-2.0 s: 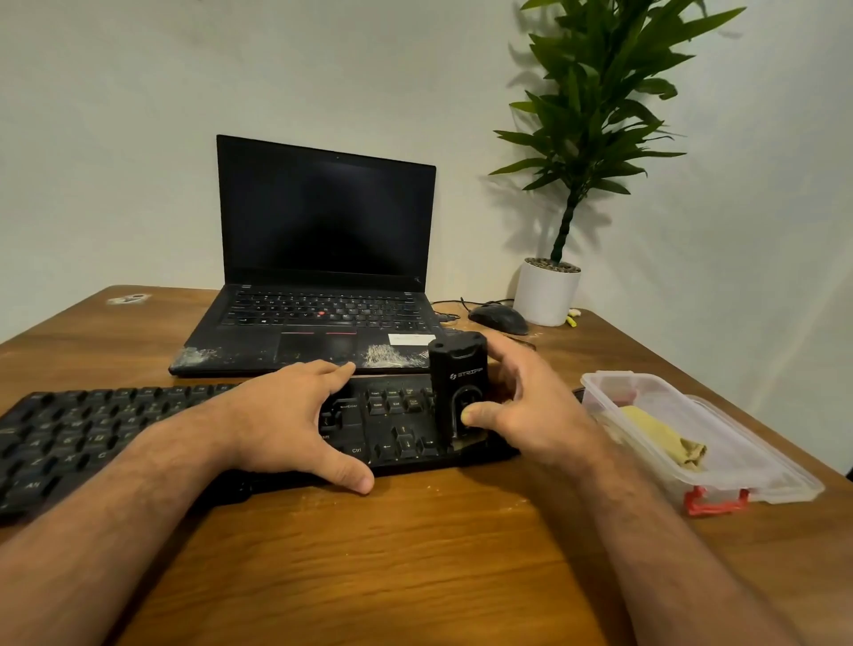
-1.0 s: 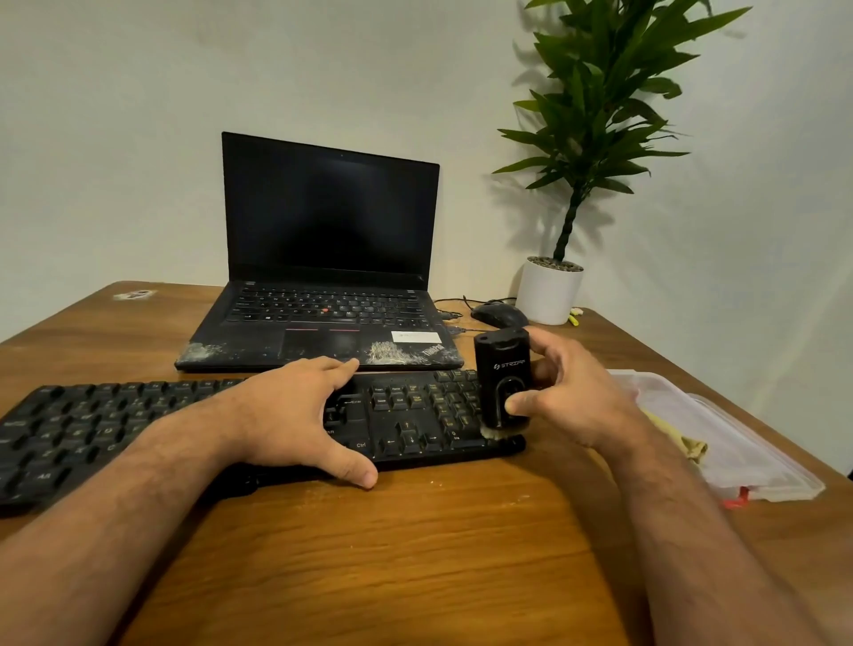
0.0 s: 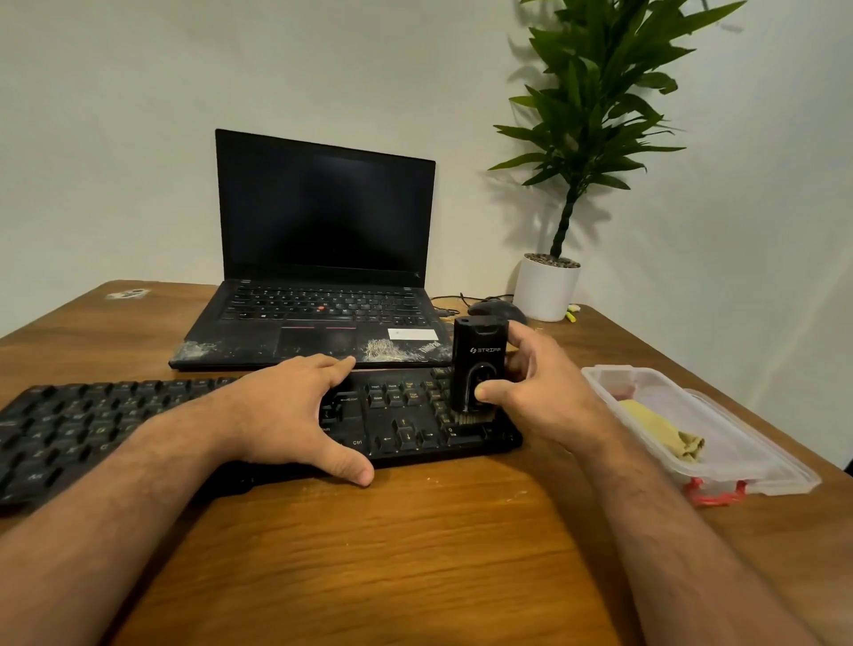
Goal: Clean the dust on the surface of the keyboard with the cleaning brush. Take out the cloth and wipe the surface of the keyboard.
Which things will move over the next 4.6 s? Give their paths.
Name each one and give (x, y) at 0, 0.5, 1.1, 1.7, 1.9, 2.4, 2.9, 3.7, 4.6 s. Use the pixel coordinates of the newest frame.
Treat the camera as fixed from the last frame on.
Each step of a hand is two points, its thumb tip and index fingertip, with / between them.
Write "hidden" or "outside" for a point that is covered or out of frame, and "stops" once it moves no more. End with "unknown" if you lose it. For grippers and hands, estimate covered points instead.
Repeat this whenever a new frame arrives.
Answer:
black cleaning brush: (477, 368) (492, 374) (519, 375) (475, 348) (470, 351) (483, 338) (505, 332) (616, 517) (638, 525)
left hand: (372, 479)/(361, 350) (371, 482)/(358, 351) (371, 481)/(360, 351) (371, 485)/(360, 352) (371, 483)/(360, 351) (370, 484)/(361, 351) (372, 486)/(359, 351) (526, 491)/(553, 423) (557, 431)/(598, 376)
right hand: (476, 390)/(471, 329) (496, 404)/(482, 344) (519, 400)/(504, 335) (453, 375)/(475, 321) (453, 378)/(472, 320) (466, 360)/(486, 312) (493, 354)/(542, 283) (639, 500)/(624, 458) (634, 423)/(631, 405)

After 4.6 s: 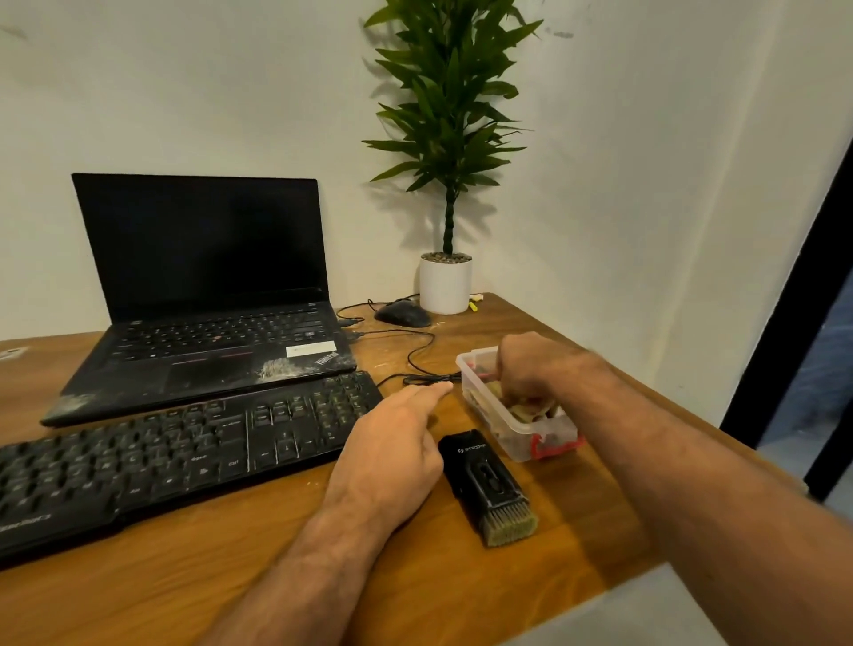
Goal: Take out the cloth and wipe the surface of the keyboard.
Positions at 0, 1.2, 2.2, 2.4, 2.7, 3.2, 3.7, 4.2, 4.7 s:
yellow cloth: (530, 409) (217, 532) outside outside outside outside outside outside outside
left hand: (417, 417)/(449, 362) (219, 463)/(248, 434) outside/(20, 477) outside/(4, 460) outside/(7, 461) outside outside outside outside
right hand: (501, 396)/(501, 381) (200, 458)/(233, 398) (23, 493)/outside (13, 491)/(45, 406) outside/(31, 499) outside outside outside outside

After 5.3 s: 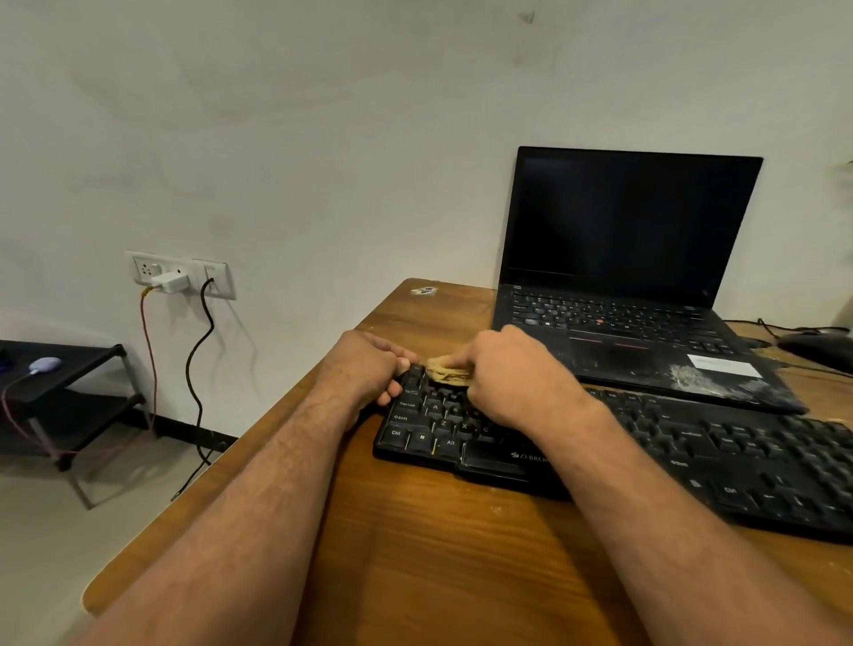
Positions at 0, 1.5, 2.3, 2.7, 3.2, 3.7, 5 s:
yellow cloth: (446, 372) (436, 388) (448, 355) (487, 365) (466, 404) (458, 428) (454, 426)
left hand: (398, 361)/(412, 362) (401, 362)/(415, 363) (401, 363)/(413, 364) (418, 343)/(420, 340) (471, 502)/(420, 332) (470, 498)/(419, 332) (470, 496)/(412, 334)
right hand: (471, 372)/(434, 352) (477, 400)/(414, 376) (474, 371)/(438, 350) (515, 379)/(493, 365) (499, 404)/(449, 401) (492, 421)/(437, 415) (500, 421)/(435, 420)

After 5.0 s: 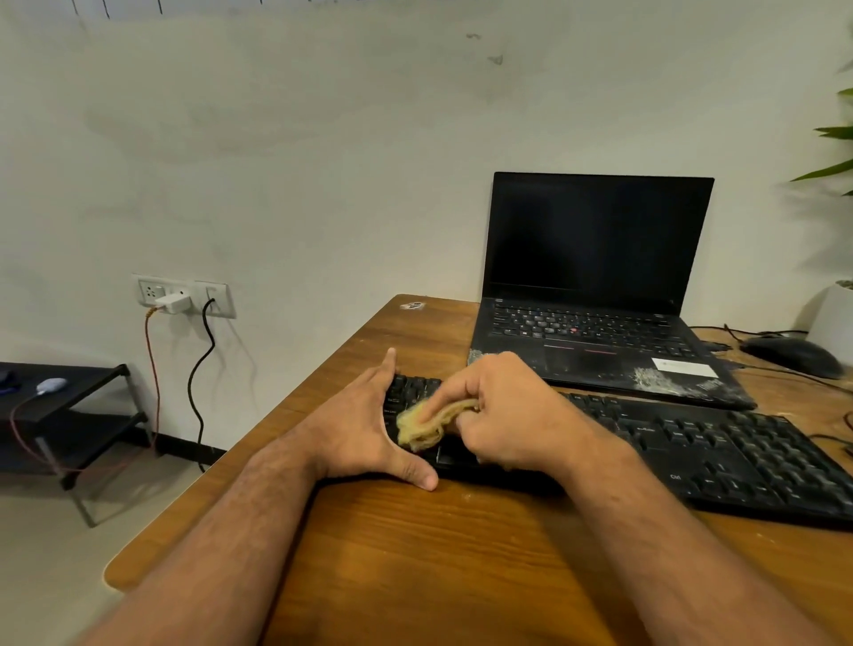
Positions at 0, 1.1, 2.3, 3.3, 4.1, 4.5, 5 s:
yellow cloth: (426, 424) (458, 382) (466, 392) (444, 411) (455, 429) (462, 388) (464, 416)
left hand: (442, 486)/(394, 345) (449, 483)/(401, 343) (447, 484)/(403, 348) (467, 490)/(431, 341) (462, 486)/(431, 338) (463, 484)/(439, 336) (469, 482)/(452, 335)
right hand: (468, 419)/(409, 419) (484, 387)/(451, 370) (499, 396)/(444, 375) (481, 422)/(428, 406) (494, 448)/(429, 432) (492, 395)/(449, 372) (502, 406)/(447, 408)

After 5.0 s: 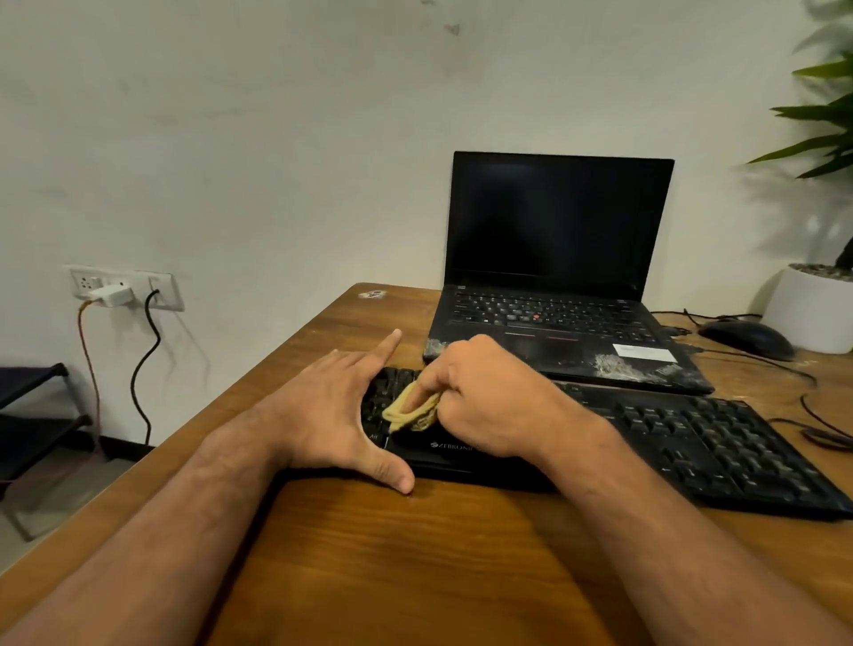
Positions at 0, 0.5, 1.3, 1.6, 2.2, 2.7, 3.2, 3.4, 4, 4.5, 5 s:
yellow cloth: (411, 410) (399, 437) (388, 395) (438, 364) (399, 432) (422, 386) (435, 385) (403, 397) (436, 389) (431, 391) (444, 431)
right hand: (451, 398)/(393, 403) (410, 442)/(371, 429) (423, 401)/(360, 383) (446, 367)/(424, 352) (399, 439)/(376, 431) (449, 392)/(397, 360) (458, 390)/(410, 363) (431, 400)/(378, 362) (466, 389)/(405, 371) (467, 391)/(408, 361) (486, 422)/(423, 422)

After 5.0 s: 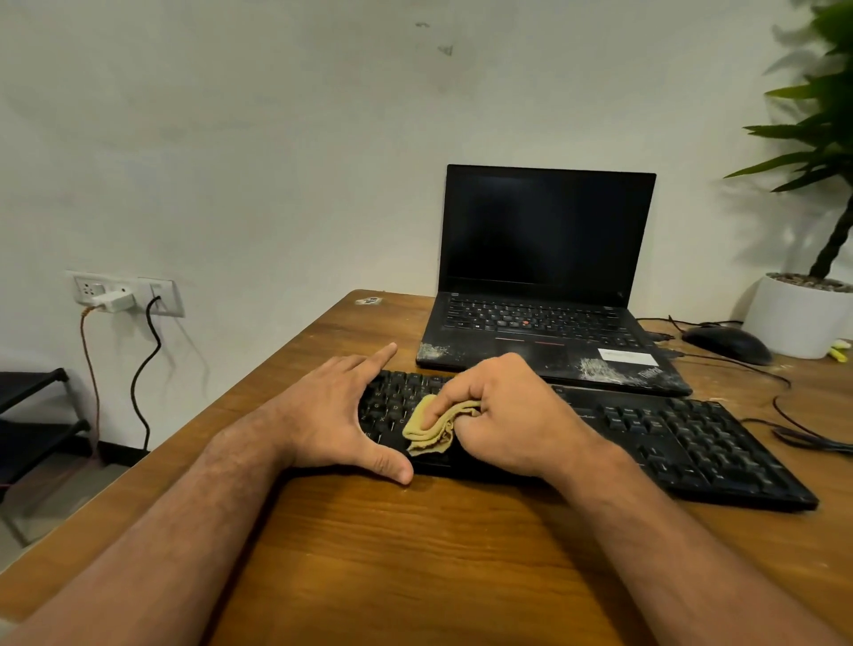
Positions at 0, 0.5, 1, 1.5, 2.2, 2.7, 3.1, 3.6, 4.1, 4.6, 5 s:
yellow cloth: (433, 428) (426, 430) (422, 425) (441, 386) (425, 389) (426, 402) (424, 430) (436, 449) (433, 412) (437, 382) (466, 380)
left hand: (410, 477)/(396, 339) (410, 478)/(394, 339) (410, 480)/(398, 344) (413, 482)/(401, 346) (432, 477)/(414, 336) (431, 481)/(413, 332) (426, 481)/(407, 331) (421, 481)/(403, 338) (422, 481)/(409, 341) (420, 484)/(402, 341) (422, 481)/(396, 334)
right hand: (472, 420)/(414, 419) (459, 429)/(400, 427) (465, 430)/(398, 425) (474, 394)/(419, 365) (459, 394)/(404, 367) (469, 408)/(398, 383) (464, 432)/(398, 425) (467, 434)/(414, 443) (472, 408)/(408, 396) (463, 372)/(431, 369) (494, 376)/(453, 356)

